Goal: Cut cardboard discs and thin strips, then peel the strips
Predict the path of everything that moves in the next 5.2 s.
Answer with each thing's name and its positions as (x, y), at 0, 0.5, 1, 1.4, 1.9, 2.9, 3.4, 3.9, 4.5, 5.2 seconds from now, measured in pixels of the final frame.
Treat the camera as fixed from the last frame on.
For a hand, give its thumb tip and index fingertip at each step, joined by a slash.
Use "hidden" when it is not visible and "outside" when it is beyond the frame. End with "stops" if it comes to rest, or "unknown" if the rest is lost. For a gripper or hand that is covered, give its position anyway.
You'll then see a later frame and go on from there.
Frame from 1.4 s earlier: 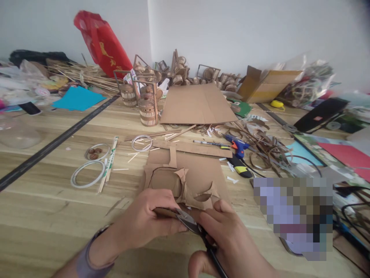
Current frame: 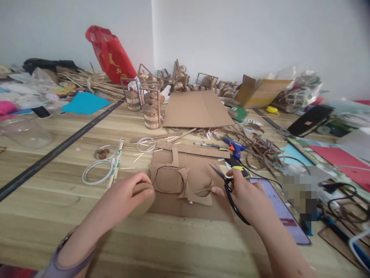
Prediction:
black-handled scissors: (228, 186) (228, 185) (223, 193) (224, 191) (224, 191) (224, 191) (224, 191) (224, 191) (221, 191) (232, 179)
round cardboard disc: (143, 199) (126, 198) (126, 196) hidden hidden hidden hidden hidden hidden (122, 195)
cardboard square with drawn circle: (169, 180) (169, 180) (169, 180) (169, 180) (169, 180) (169, 180) (169, 180) (169, 180) (166, 184) (197, 189)
cardboard piece with narrow tab: (175, 161) (175, 161) (175, 161) (175, 161) (175, 161) (175, 161) (175, 161) (175, 161) (169, 159) (181, 187)
curved cardboard scraps: (197, 190) (197, 190) (197, 190) (189, 183) (189, 190) outside hidden hidden hidden hidden
left hand: (150, 188)/(148, 190) (136, 185)/(135, 186) (130, 184)/(133, 180) (138, 183)/(137, 178) (148, 185)/(147, 181) (156, 196)/(154, 188) (158, 194)/(154, 189) (158, 186)/(155, 171) (163, 175)/(159, 174) (183, 185)/(182, 181)
right hand: (213, 183)/(225, 177) (222, 190)/(220, 169) (220, 189)/(214, 182) (189, 197)/(190, 195) (191, 202)/(193, 200) outside outside outside (225, 195)/(219, 177) (224, 178)/(217, 168)

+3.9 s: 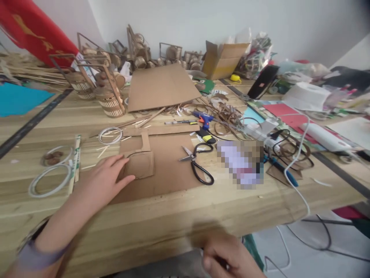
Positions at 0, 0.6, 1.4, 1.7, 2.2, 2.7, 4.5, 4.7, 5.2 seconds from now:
black-handled scissors: (196, 161) (195, 162) (197, 148) (189, 150) (200, 143) (188, 147) hidden (169, 174) (169, 175)
cardboard square with drawn circle: (139, 165) (137, 171) (166, 166) (163, 163) (175, 155) (169, 176) (146, 167) stops
cardboard piece with narrow tab: (146, 145) (135, 145) (147, 169) (142, 164) (145, 164) (163, 201) hidden hidden hidden
left hand: (131, 175)/(127, 161) (132, 163)/(128, 163) (149, 167)/(150, 163) (144, 157)/(144, 156) (142, 156)/(130, 152) (168, 170)/(159, 176) (152, 166)/(159, 186) (152, 169)/(159, 190) (152, 168)/(159, 193)
right hand: (199, 251)/(209, 268) (198, 165)/(192, 150) (187, 149)/(184, 141) (177, 154)/(179, 145) (185, 146)/(189, 138) (172, 150)/(176, 140) unknown

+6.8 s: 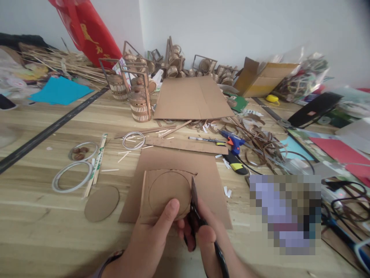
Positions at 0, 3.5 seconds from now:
right hand: (206, 235)/(177, 203) (188, 231)/(171, 210)

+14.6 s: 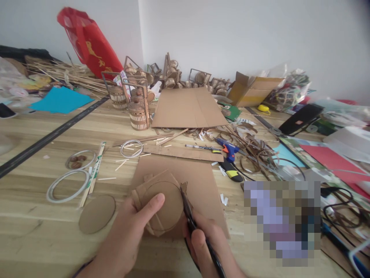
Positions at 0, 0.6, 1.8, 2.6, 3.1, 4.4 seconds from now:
black-handled scissors: (192, 226) (191, 225) (190, 225) (191, 225) (191, 224) (219, 212)
cardboard square with drawn circle: (161, 205) (161, 204) (160, 205) (159, 204) (160, 205) (156, 196)
left hand: (168, 191)/(166, 183) (170, 197)/(171, 194) (169, 197)/(166, 186) (169, 195)/(166, 180) (170, 197)/(170, 184) (163, 187)/(158, 182)
right hand: (194, 231)/(187, 241) (195, 234)/(182, 238) (190, 228)/(189, 243) (189, 235)/(187, 242) (188, 233)/(189, 241) (199, 205)/(196, 200)

